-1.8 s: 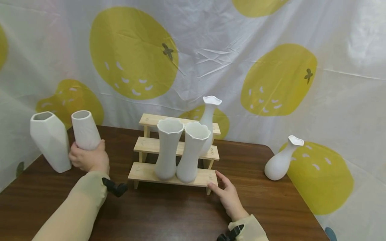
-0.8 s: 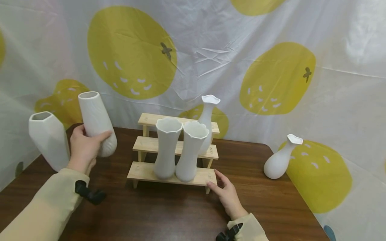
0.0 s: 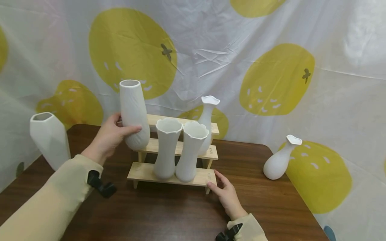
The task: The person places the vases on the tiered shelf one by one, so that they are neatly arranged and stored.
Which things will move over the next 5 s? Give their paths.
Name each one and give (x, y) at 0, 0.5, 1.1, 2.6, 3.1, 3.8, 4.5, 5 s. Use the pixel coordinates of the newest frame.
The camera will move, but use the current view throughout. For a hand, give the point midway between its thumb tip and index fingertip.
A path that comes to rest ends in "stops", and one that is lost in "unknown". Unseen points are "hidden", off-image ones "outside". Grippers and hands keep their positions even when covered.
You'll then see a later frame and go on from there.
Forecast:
white textured tapered vase: (134, 115) (151, 116) (156, 117) stops
left hand: (142, 120) (156, 120) (160, 122) (162, 123) (155, 124) (119, 135) (70, 147) (51, 149)

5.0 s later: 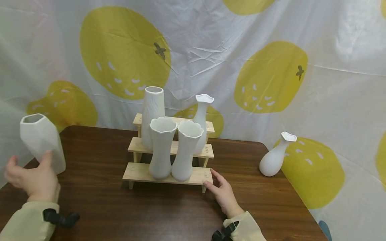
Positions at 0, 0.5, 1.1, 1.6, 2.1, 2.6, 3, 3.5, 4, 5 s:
white faceted vase: (43, 143) (43, 143) (43, 143) (44, 143) (44, 143) (44, 143) (44, 143) (53, 140) (74, 127) (115, 90)
left hand: (42, 152) (48, 146) (58, 141) (57, 143) (58, 142) (58, 143) (59, 143) (66, 139) (85, 125) (122, 90)

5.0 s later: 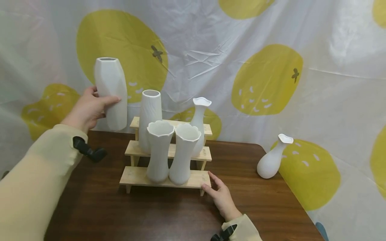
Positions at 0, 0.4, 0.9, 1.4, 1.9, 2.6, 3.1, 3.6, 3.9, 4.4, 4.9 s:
white faceted vase: (112, 93) (125, 88) (136, 91) (142, 91) stops
left hand: (119, 93) (131, 88) (142, 92) (148, 92) (150, 93) (147, 96) (128, 110) (124, 138) (126, 156) (129, 170) (133, 172)

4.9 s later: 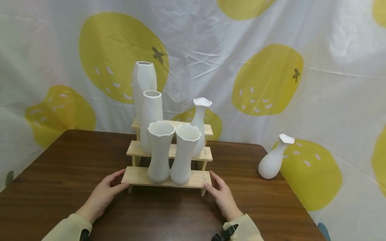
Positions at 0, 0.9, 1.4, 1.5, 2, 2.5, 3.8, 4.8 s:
white narrow-necked vase with flared rim: (274, 159) (274, 159) (274, 158) (275, 158) (275, 158) (274, 158) (252, 127) (223, 107)
right hand: (209, 173) (256, 163) (270, 159) (271, 159) (270, 158) (270, 158) (247, 130) (222, 111)

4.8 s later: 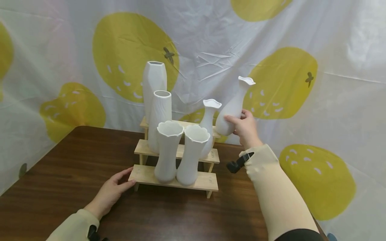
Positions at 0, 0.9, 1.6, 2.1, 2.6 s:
white narrow-necked vase with flared rim: (233, 109) (219, 103) (214, 101) stops
right hand: (231, 113) (217, 111) stops

